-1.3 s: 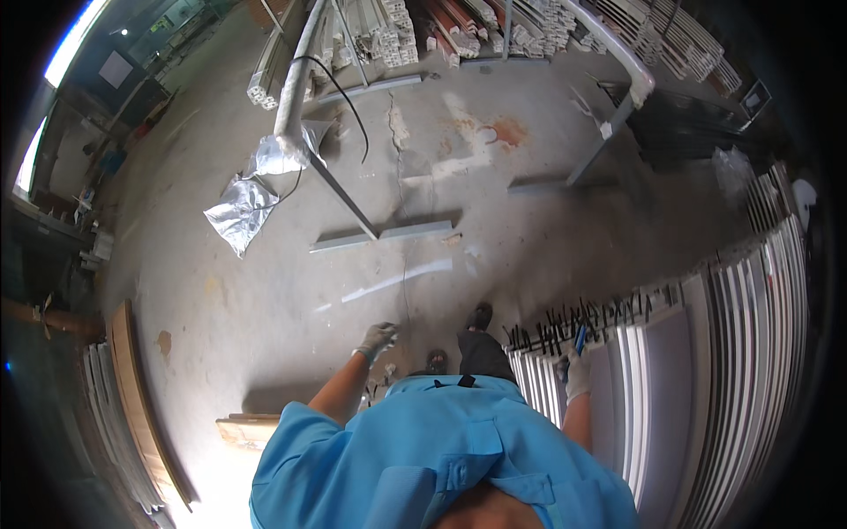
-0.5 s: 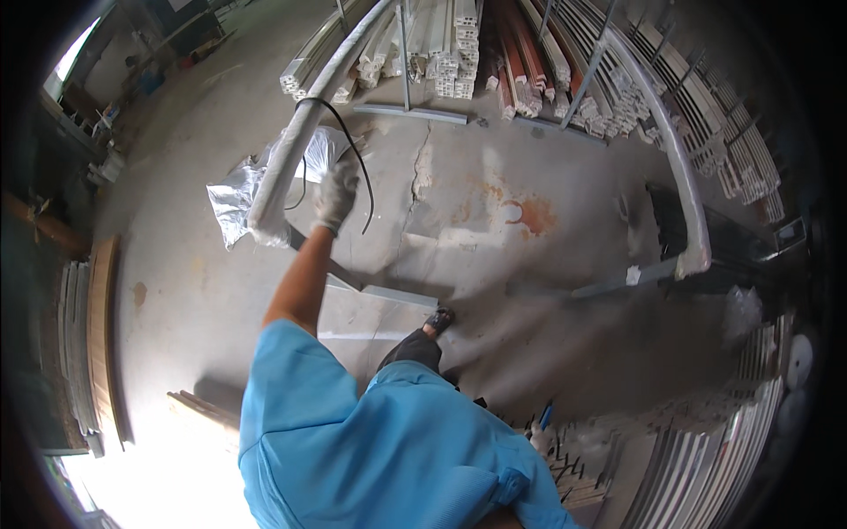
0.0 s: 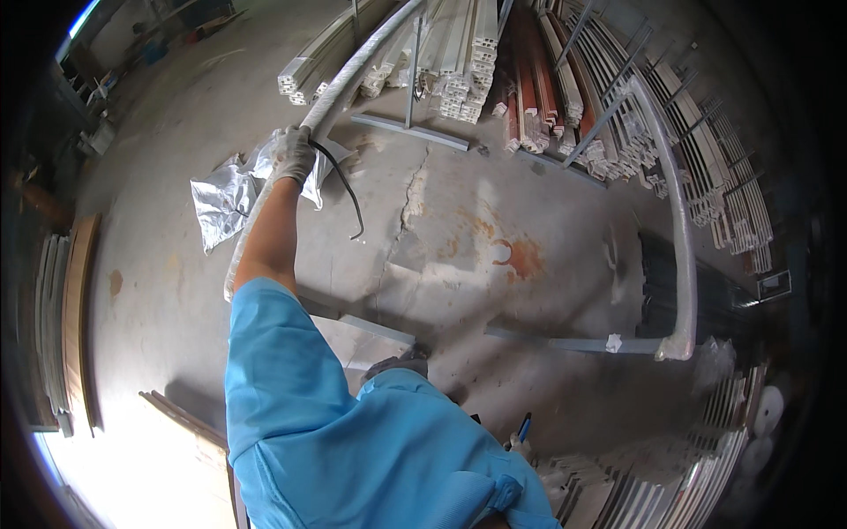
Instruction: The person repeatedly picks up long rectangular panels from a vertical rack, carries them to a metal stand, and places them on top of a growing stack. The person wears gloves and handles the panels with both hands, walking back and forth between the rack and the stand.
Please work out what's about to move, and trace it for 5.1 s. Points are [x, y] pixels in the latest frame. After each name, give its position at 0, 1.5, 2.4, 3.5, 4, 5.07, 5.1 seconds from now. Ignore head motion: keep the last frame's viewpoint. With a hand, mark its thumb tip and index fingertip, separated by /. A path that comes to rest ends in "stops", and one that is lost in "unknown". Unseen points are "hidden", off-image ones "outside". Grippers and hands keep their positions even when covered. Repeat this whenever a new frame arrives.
blue utility knife: [524, 428] [542, 407] [540, 390] [531, 403] [507, 459] [612, 474] [614, 472]
black rubber cord: [344, 181] [314, 268] [290, 281] hidden hidden hidden hidden
left hand: [306, 145]/[309, 135] [271, 201]/[274, 188] [243, 279]/[236, 265] [330, 234]/[321, 211] [544, 373]/[553, 365] [650, 347]/[647, 346] [656, 347]/[653, 346]
right hand: [513, 433]/[514, 437] [530, 414]/[530, 418] [532, 401]/[533, 403] [522, 412]/[520, 412] [502, 458]/[498, 457] [609, 470]/[608, 471] [612, 469]/[611, 470]

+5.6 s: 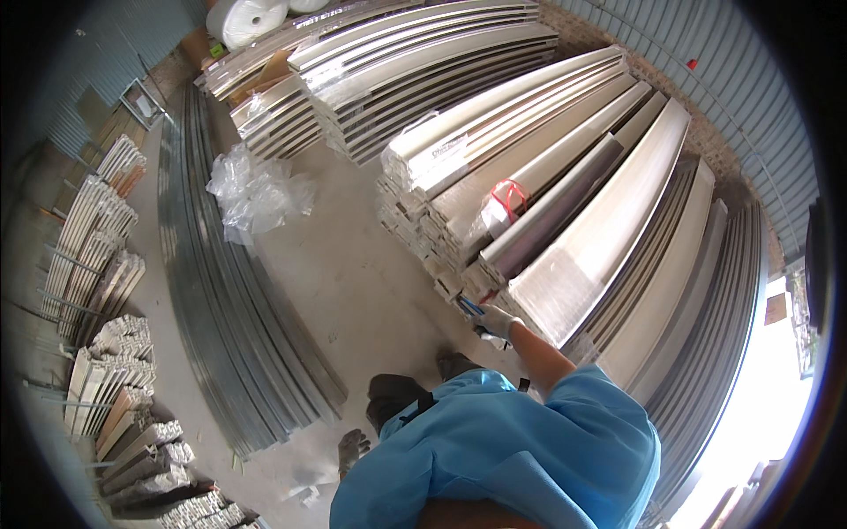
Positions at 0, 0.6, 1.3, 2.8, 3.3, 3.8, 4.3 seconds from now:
blue utility knife: [471, 308] [408, 245] [374, 152] [405, 97] [457, 154] [437, 131] [437, 131]
long brown panel with cream underside: [430, 60] [430, 60] [430, 60] [430, 60] [430, 60] [389, 109] [393, 110]
left hand: [357, 432]/[359, 430] [254, 287]/[258, 291] [323, 131]/[326, 115] [336, 115]/[341, 115] [314, 135]/[313, 139] [338, 116]/[338, 113] [322, 119]/[316, 124]
right hand: [471, 320]/[472, 321] [411, 254]/[412, 257] [376, 162]/[379, 165] [396, 112]/[411, 108] [446, 168]/[457, 176] [369, 131]/[374, 131] [343, 119]/[348, 131]

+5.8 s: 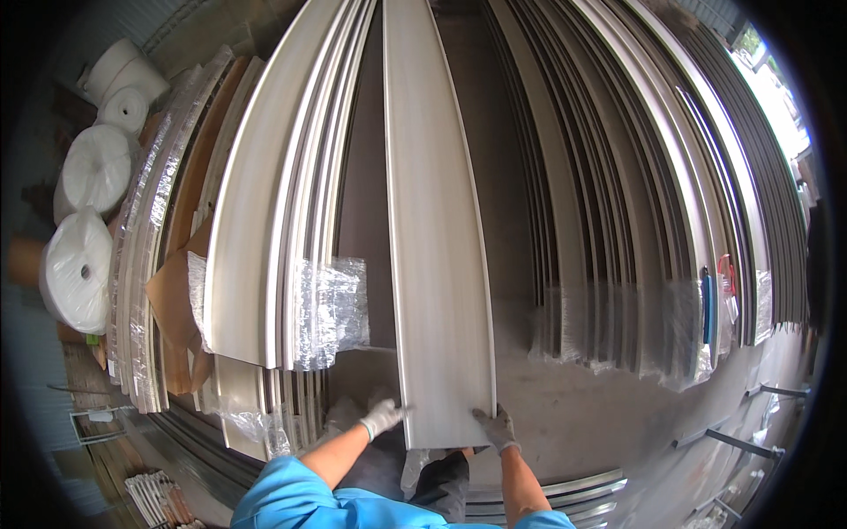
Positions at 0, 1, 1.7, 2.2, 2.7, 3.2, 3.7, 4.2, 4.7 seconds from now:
long brown panel with cream underside: [434, 198] [465, 260] [458, 275] [572, 492] hidden hidden hidden hidden hidden
left hand: [417, 408]/[400, 417] [418, 313]/[433, 317] [417, 300]/[452, 307] [526, 386]/[535, 402] [687, 503]/[680, 515] [746, 458]/[744, 466] [751, 467]/[750, 475] unknown
right hand: [474, 410]/[484, 405] [501, 465]/[509, 445] outside outside outside [702, 525]/[687, 525] [714, 518]/[698, 519] unknown

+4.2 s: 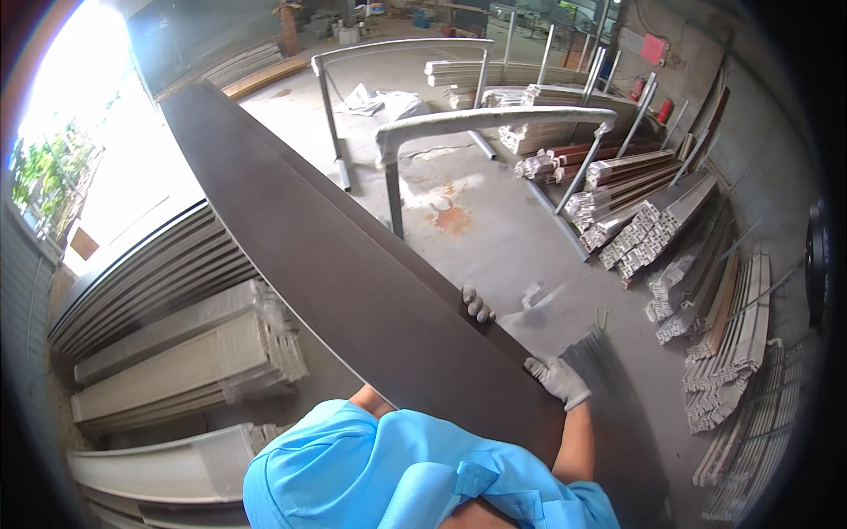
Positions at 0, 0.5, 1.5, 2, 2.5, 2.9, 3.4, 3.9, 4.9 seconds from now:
long brown panel with cream underside: [390, 311] [464, 210] [493, 155] [476, 103] [466, 100] [468, 107] [470, 109] [481, 125] [473, 121]
left hand: [446, 304]/[464, 304] [536, 241]/[556, 239] [487, 173]/[502, 193] [447, 68]/[437, 83] [440, 86]/[438, 93] [428, 82]/[430, 89] [428, 93]/[431, 104] [441, 132]/[443, 150] [435, 122]/[438, 145]
right hand: [527, 363]/[527, 363] [580, 325]/[586, 337] [601, 264]/[602, 279] [552, 161]/[559, 174] [548, 137]/[549, 143] [568, 167]/[581, 185] [523, 122]/[535, 126] [536, 131]/[547, 150] [539, 141]/[550, 159]

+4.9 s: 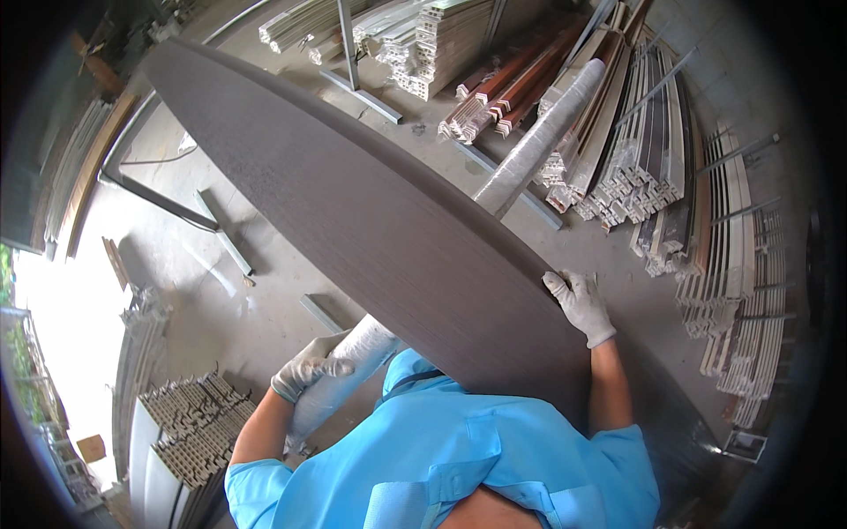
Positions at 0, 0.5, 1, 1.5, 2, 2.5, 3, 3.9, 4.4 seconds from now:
long brown panel with cream underside: [390, 225] [398, 216] [416, 222] [361, 71] stops
left hand: [351, 375]/[363, 337] [369, 351]/[379, 322] [347, 410]/[319, 352] [348, 404]/[327, 350] [239, 349]/[242, 333] [166, 246]/[176, 242] [99, 203]/[104, 200] [124, 159]/[133, 157] [121, 159]/[126, 153]
right hand: [547, 276]/[560, 279] [555, 246]/[558, 252] [574, 297]/[587, 273] [424, 427]/[437, 409] [286, 384]/[296, 372] [324, 382]/[335, 384] [199, 249]/[206, 240] [162, 234]/[171, 233] [164, 251]/[172, 252]

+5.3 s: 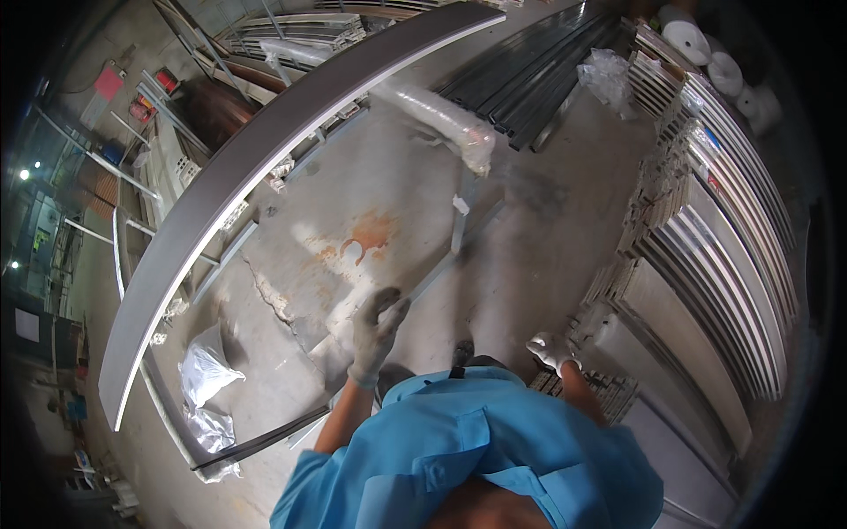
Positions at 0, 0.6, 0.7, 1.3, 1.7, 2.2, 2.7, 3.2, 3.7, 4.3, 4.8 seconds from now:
long brown panel: hidden [729, 161] [729, 161] [729, 161] [729, 161] [729, 161] [729, 161] [729, 161] [693, 140] [696, 159] [715, 164]
left hand: [404, 303]/[396, 293] [527, 113]/[524, 108] [537, 112]/[535, 107] [556, 161]/[549, 166] [556, 144]/[547, 149] [607, 80]/[603, 85] [655, 91]/[650, 96] [674, 107]/[669, 110] [677, 109]/[667, 113] [679, 104]/[671, 108] [691, 118]/[685, 124]
right hand: [526, 345]/[530, 343] [590, 315]/[588, 316] [591, 315]/[590, 315] [620, 275]/[616, 278] [663, 177]/[660, 180] [656, 140]/[653, 145] [676, 108]/[674, 112] [679, 131]/[676, 132] [672, 123]/[670, 127] [691, 131]/[681, 133] [692, 134]/[682, 135]

